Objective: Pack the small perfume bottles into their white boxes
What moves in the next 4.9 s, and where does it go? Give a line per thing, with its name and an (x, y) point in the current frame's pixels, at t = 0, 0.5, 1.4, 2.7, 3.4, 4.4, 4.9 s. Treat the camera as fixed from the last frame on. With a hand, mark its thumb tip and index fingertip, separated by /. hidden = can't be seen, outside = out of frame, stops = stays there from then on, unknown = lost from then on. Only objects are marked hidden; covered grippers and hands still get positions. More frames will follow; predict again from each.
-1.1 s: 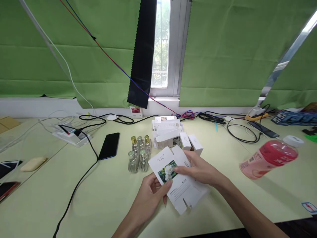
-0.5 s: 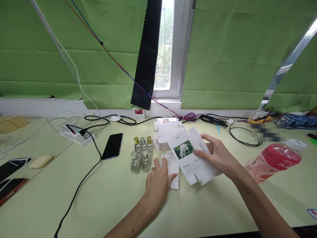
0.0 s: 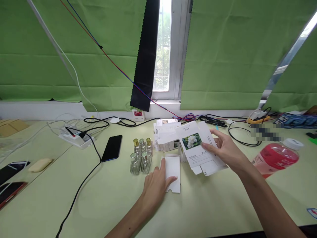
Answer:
flat white box with flower print: (199, 148) (200, 147) (201, 145) (177, 116) (187, 120) (192, 125) (178, 126)
plain white flat cardboard insert: (172, 175) (172, 170) (162, 184) (169, 146) (167, 143) (167, 143) (166, 147)
left hand: (172, 175)/(165, 161) (186, 186)/(183, 166) (168, 198)/(177, 181) (168, 139)/(172, 139) (175, 140)/(174, 129) (161, 126)/(159, 123) (158, 126)/(156, 125)
right hand: (200, 145)/(200, 134) (201, 144)/(201, 133) (202, 142)/(201, 130) (178, 113)/(175, 105) (187, 118)/(186, 112) (194, 124)/(191, 125) (182, 125)/(177, 127)

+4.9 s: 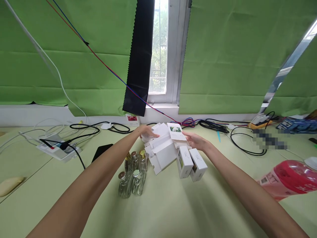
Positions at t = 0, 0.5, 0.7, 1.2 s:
flat white box with flower print: (177, 134) (172, 131) (172, 130) (186, 125)
left hand: (155, 133)/(153, 132) (157, 140)/(149, 135) (157, 143)/(145, 142) unknown
right hand: (181, 132)/(175, 135) (176, 131)/(171, 131) (176, 129)/(170, 129) (190, 123)/(184, 122)

